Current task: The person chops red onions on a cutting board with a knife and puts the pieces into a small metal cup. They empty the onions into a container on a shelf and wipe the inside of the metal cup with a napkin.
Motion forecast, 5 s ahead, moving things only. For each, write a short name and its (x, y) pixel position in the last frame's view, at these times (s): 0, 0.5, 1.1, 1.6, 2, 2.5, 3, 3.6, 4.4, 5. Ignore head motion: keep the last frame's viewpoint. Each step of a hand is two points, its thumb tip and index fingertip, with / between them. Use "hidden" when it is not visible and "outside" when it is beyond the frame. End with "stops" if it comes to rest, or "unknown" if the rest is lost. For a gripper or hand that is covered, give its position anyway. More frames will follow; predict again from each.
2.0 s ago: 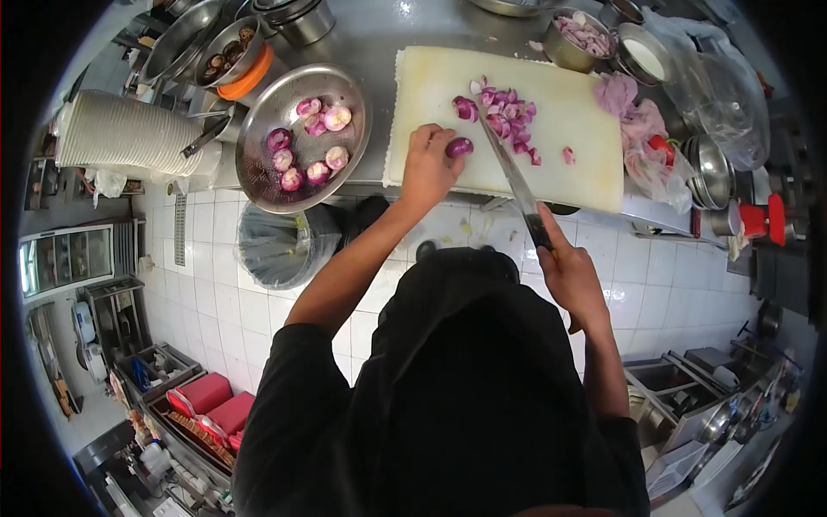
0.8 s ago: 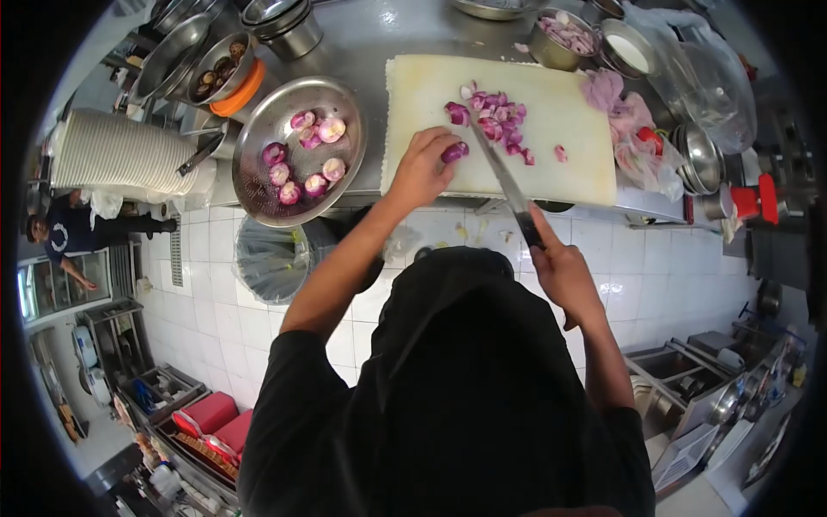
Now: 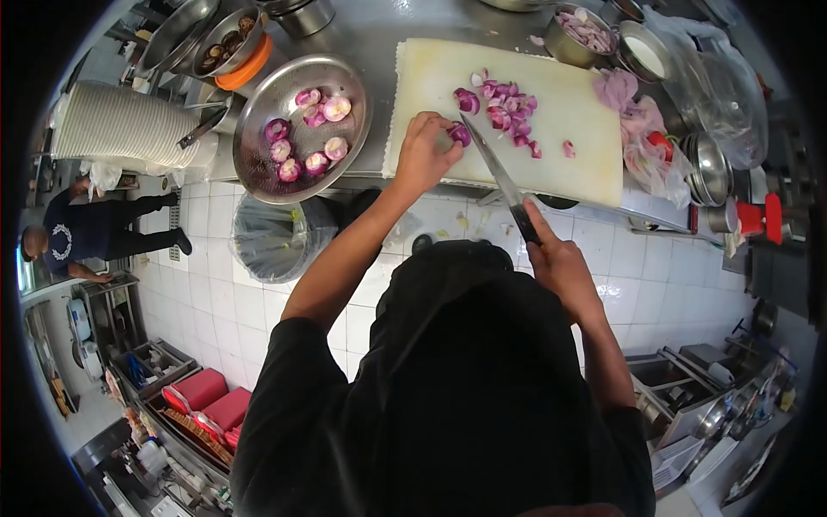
chef's knife with yellow handle: (517, 207) (512, 204) (522, 179) (497, 194) (495, 193) (499, 199) (505, 193) (495, 189) (505, 190) (491, 194)
peeled red onion: (308, 98) (308, 98) (308, 98) (308, 98) (305, 100) (348, 104) (443, 125) (443, 124) (437, 129) (431, 131)
left hand: (456, 143)/(450, 126) (457, 142)/(452, 130) (467, 137)/(463, 124) (294, 143)/(282, 128) (322, 125)/(307, 101) (355, 112)/(347, 96) (444, 137)/(441, 117) (442, 129)/(438, 118) (440, 135)/(432, 117) (435, 139)/(432, 128)
right hand: (534, 249)/(530, 200) (534, 248)/(525, 198) (538, 214)/(532, 166) (516, 235)/(512, 190) (512, 236)/(511, 190) (516, 239)/(519, 193) (523, 237)/(519, 183) (522, 239)/(508, 184) (518, 217)/(510, 169) (511, 233)/(498, 178)

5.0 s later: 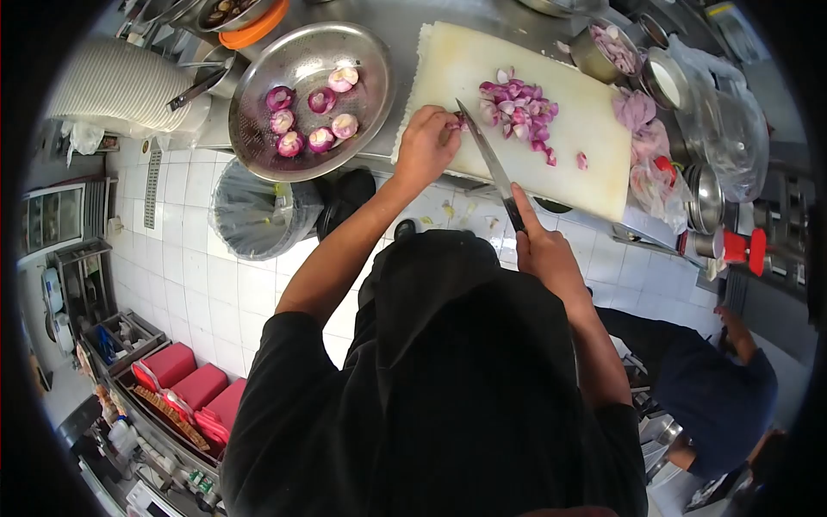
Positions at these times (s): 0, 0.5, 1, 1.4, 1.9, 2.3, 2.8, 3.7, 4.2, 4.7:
chef's knife with yellow handle: (509, 198) (517, 195) (530, 207) (521, 207) (517, 201) (505, 192) (563, 213) (524, 204) (514, 209) (497, 204)
peeled red onion: (454, 123) (462, 121) (466, 122) (466, 123) (465, 124) (469, 118) (461, 124) (445, 137) (460, 133) (463, 132)
left hand: (455, 131)/(455, 119) (454, 123)/(462, 111) (469, 136)/(468, 114) (467, 132)/(469, 117) (465, 128)/(464, 116) (466, 128)/(463, 113) (493, 120)/(502, 108) (441, 150)/(437, 129) (459, 139)/(455, 124) (452, 136)/(451, 128)
right hand: (523, 238)/(520, 183) (527, 233)/(529, 180) (537, 246)/(544, 192) (529, 247)/(534, 193) (534, 248)/(532, 193) (519, 229)/(518, 178) (565, 253)/(580, 204) (529, 229)/(531, 184) (528, 251)/(529, 201) (514, 245)/(510, 195)

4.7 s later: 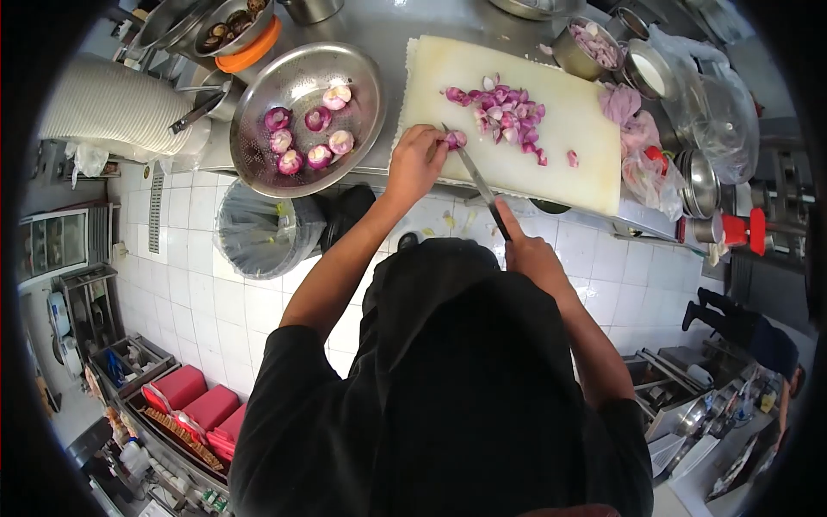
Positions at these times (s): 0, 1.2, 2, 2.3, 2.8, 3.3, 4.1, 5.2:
chef's knife with yellow handle: (492, 207) (516, 209) (534, 192) (493, 199) (502, 194) (496, 202) (508, 200) (508, 198)
peeled red onion: (278, 119) (278, 119) (278, 119) (278, 119) (278, 119) (280, 98) (450, 136) (443, 140)
left hand: (444, 144)/(443, 136) (462, 142)/(462, 131) (469, 121)/(469, 107) (403, 114)/(397, 101) (317, 125)/(304, 113) (291, 103)/(279, 89) (451, 140)/(444, 125) (447, 148)/(440, 129)
right hand: (512, 245)/(504, 197) (534, 253)/(530, 201) (543, 217)/(545, 169) (509, 232)/(503, 187) (522, 233)/(517, 185) (515, 243)/(510, 196) (527, 242)/(521, 192) (522, 229)/(515, 180)

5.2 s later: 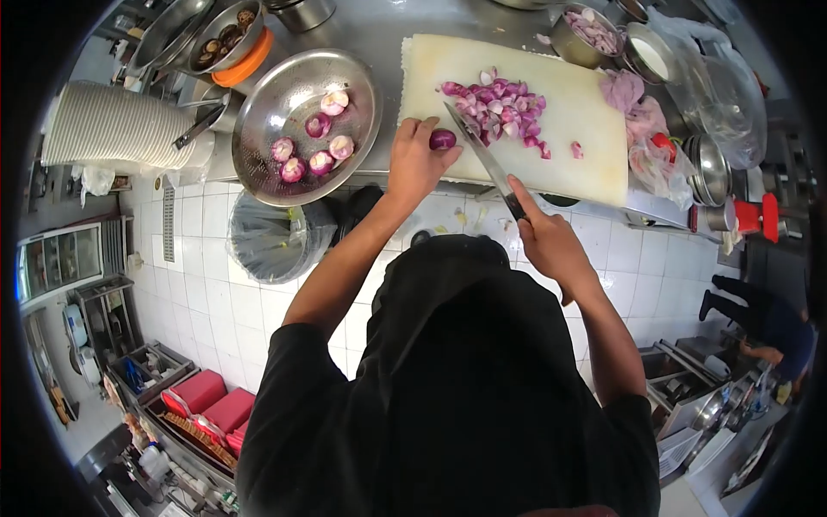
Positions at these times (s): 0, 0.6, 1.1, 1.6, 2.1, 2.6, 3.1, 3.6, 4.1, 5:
chef's knife with yellow handle: (509, 195) (502, 202) (493, 202) (527, 202) (513, 203) (504, 200) (511, 192) (557, 215) (492, 207) (494, 203)
peeled red onion: (442, 140) (439, 143) (443, 140) (443, 139) (449, 139) (448, 142) (447, 119) (432, 124) (416, 131) (433, 144)
left hand: (446, 148)/(438, 128) (442, 152)/(436, 136) (442, 151)/(436, 134) (440, 152)/(450, 127) (453, 150)/(445, 131) (450, 147)/(444, 131) (446, 128)/(443, 110) (478, 134)/(484, 120) (423, 135)/(423, 124) (436, 150)/(429, 141)
right hand: (525, 226)/(516, 177) (528, 244)/(514, 193) (514, 241)/(502, 191) (541, 238)/(538, 186) (536, 246)/(525, 194) (529, 251)/(517, 197) (526, 222)/(520, 172) (568, 255)/(573, 204) (516, 243)/(509, 198) (518, 248)/(505, 200)

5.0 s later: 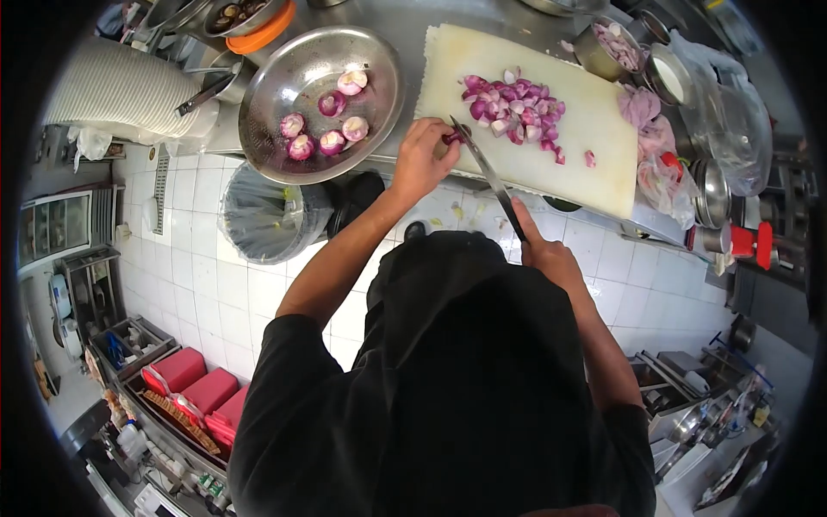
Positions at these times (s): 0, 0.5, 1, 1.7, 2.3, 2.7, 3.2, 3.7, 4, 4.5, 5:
chef's knife with yellow handle: (507, 202) (537, 201) (528, 208) (507, 203) (617, 165) (608, 154) stops
small metal cup: (716, 240) (716, 240) (716, 240) (716, 240) (716, 240) (716, 240) (716, 240) (717, 235) (711, 235) (713, 266) (619, 198)
peeled red onion: (454, 136) (461, 136) (471, 130) (471, 131) hidden hidden hidden hidden hidden hidden hidden
left hand: (455, 142)/(450, 132) (447, 139)/(475, 121) (469, 140)/(465, 118) (468, 137)/(466, 123) (465, 125)/(464, 112) (506, 149)/(510, 134) (566, 178)/(574, 163) (503, 201)/(500, 187) (543, 202)/(544, 185) (624, 226)/(629, 211) (599, 216)/(593, 192)
right hand: (527, 248)/(519, 200) (547, 240)/(549, 187) (541, 248)/(541, 198) (522, 246)/(517, 192) (606, 205)/(624, 176) (689, 181)/(693, 170) (722, 173)/(722, 164) (725, 225)/(739, 237) (714, 224)/(734, 236) (723, 280)/(718, 252) (668, 179)/(638, 158)

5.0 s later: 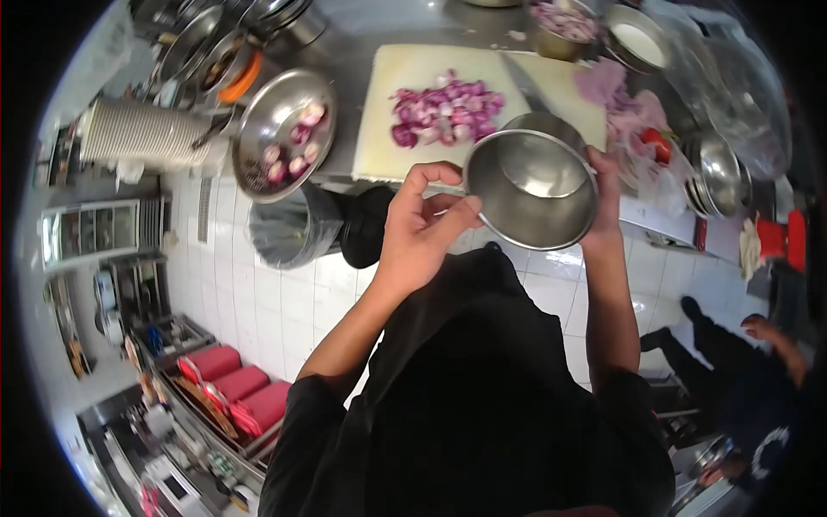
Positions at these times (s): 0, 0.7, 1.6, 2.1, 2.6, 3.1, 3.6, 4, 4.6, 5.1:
small metal cup: (534, 184) (445, 236) (457, 209) (447, 212) (454, 215) (453, 209) (441, 209) (441, 212) (429, 204) (415, 205)
pile of chopped red onion: (446, 112) (446, 112) (435, 113) (419, 116) (422, 115) (414, 129) (399, 122) (407, 116) (400, 162) (406, 205)
left hand: (472, 205)/(460, 179) (419, 249)/(410, 246) (446, 223)/(440, 222) (439, 230)/(434, 228) (442, 230)/(436, 228) (442, 224)/(434, 220) (430, 226)/(423, 222) (428, 229)/(421, 227) (415, 221)/(409, 218) (399, 220)/(394, 218)
right hand: (602, 148)/(551, 130) (474, 143)/(512, 113) (463, 131)/(471, 101) (438, 204)/(444, 185) (425, 117)/(447, 73) (445, 154)/(447, 131) (438, 184)/(438, 169) (390, 113)/(416, 72) (404, 152)/(398, 139) (398, 138)/(400, 129)

